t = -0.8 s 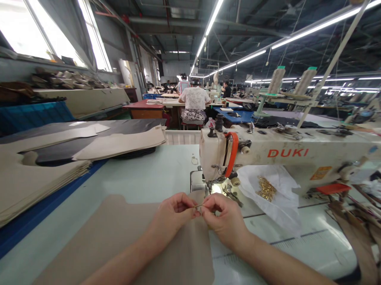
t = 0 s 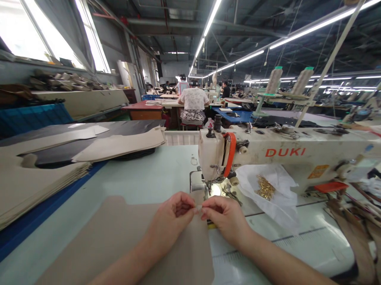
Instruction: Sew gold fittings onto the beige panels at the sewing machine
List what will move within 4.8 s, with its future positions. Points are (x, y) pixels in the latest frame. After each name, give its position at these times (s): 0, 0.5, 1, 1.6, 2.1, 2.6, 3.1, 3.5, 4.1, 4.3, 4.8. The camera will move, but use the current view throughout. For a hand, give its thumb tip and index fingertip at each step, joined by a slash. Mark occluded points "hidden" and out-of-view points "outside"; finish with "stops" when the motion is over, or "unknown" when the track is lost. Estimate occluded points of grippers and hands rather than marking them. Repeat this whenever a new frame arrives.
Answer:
beige fabric panel: (131, 244) (131, 244) (131, 244) (129, 253) (131, 252) (136, 245) stops
small beige fabric tab: (198, 210) (199, 210) (207, 206) (206, 206) (207, 205) hidden hidden hidden hidden hidden hidden
left hand: (196, 210)/(193, 208) (197, 210)/(194, 208) (195, 217)/(198, 196) (202, 209)/(205, 214) (203, 207)/(204, 214) (204, 207)/(206, 215) (205, 208)/(204, 216) stops
right hand: (203, 211)/(201, 212) (205, 210)/(202, 216) (211, 208)/(212, 213) (201, 209)/(209, 211) (207, 207)/(211, 211) (221, 246)/(220, 244) (207, 234)/(210, 235) stops

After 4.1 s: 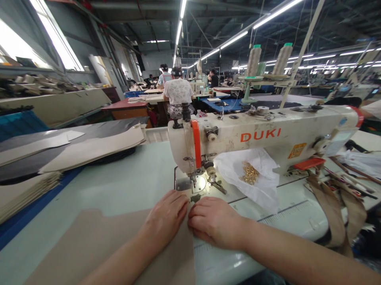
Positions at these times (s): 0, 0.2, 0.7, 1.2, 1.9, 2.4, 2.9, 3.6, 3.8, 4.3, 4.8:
beige fabric panel: (117, 248) (117, 248) (117, 248) (117, 248) (112, 255) (129, 230) (131, 226) (129, 230) (129, 232) (128, 229) (131, 226)
left hand: (188, 202)/(188, 210) (189, 202)/(188, 210) (189, 201)/(189, 209) (188, 202)/(189, 210) (186, 207)/(194, 208) (193, 191)/(198, 191) (193, 188)/(197, 187) stops
right hand: (190, 232)/(194, 229) (189, 232)/(193, 230) (189, 231)/(194, 231) (190, 230)/(193, 229) (191, 218)/(192, 217) (198, 201)/(197, 200) (198, 198)/(197, 197) (196, 201)/(197, 199) (197, 206)/(197, 204) (196, 205)/(196, 204) (197, 202)/(196, 201)

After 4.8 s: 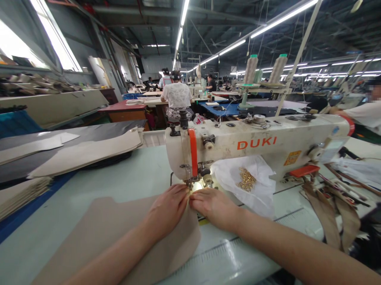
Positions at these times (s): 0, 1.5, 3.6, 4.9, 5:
beige fabric panel: (124, 236) hidden hidden outside outside
right hand: (194, 210)/(193, 209) (192, 216)/(194, 220) (194, 224)/(191, 220) (161, 279)/(155, 241) (161, 280)/(155, 243)

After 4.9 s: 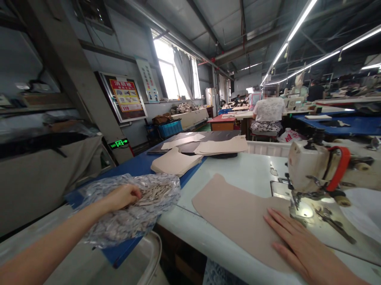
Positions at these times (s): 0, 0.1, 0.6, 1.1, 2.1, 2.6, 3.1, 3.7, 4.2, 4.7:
small beige fabric tab: hidden hidden (146, 190) (190, 196) (298, 210) (288, 204) (291, 202) (296, 209) (292, 205) (292, 205)
small gold ring fitting: hidden hidden hidden hidden hidden hidden hidden (349, 215) (299, 202) (294, 205)
left hand: (138, 198)/(140, 200) (143, 200)/(145, 200) (149, 191)/(144, 197) unknown
right hand: (273, 245)/(264, 217) (273, 246)/(263, 218) (273, 246)/(264, 218) (273, 242)/(262, 216) (301, 206)/(291, 211) outside (376, 201)/outside (355, 215)/(347, 213) (302, 204)/(296, 203) (295, 202)/(294, 202)

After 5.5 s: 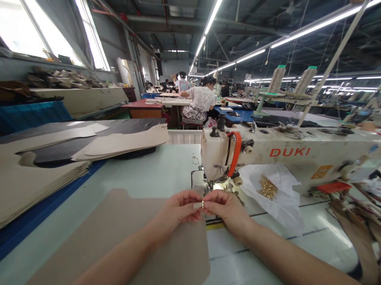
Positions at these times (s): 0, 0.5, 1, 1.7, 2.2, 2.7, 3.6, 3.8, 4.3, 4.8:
beige fabric panel: (131, 236) (131, 236) (131, 236) (131, 236) (131, 236) (131, 236) (130, 254) (130, 251) (133, 244) (133, 244)
small beige fabric tab: (199, 205) (201, 209) (202, 205) (201, 208) (203, 207) (204, 208) (205, 205) (205, 205) (207, 201) hidden
small gold ring fitting: (203, 205) (198, 211) (200, 207) (199, 210) (201, 208) (201, 209) hidden hidden hidden hidden
left hand: (205, 204)/(201, 203) (195, 213)/(196, 213) (201, 209)/(195, 211) (200, 210)/(197, 210) (202, 208)/(202, 210) (201, 209)/(202, 215) (199, 212)/(204, 210) (202, 207)/(205, 214) stops
right hand: (202, 204)/(204, 204) (200, 221)/(201, 209) (207, 209)/(207, 211) (205, 209)/(206, 205) (207, 209)/(205, 212) (209, 209)/(204, 215) (204, 209)/(208, 211) (202, 209)/(208, 210) (211, 202)/(209, 207) (211, 211)/(212, 215)

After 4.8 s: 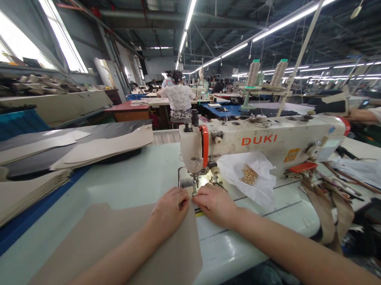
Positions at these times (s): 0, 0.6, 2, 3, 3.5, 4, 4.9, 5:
left hand: (185, 200)/(188, 206) (186, 199)/(189, 205) (190, 195)/(191, 203) (190, 197)/(191, 203) (184, 198)/(189, 197) (189, 196)/(190, 203) stops
right hand: (196, 203)/(197, 206) (197, 209)/(199, 210) (192, 223)/(195, 224) (191, 209)/(192, 208) (191, 209)/(193, 210) (190, 209)/(192, 209) (193, 215)/(195, 218) (193, 216)/(195, 218)

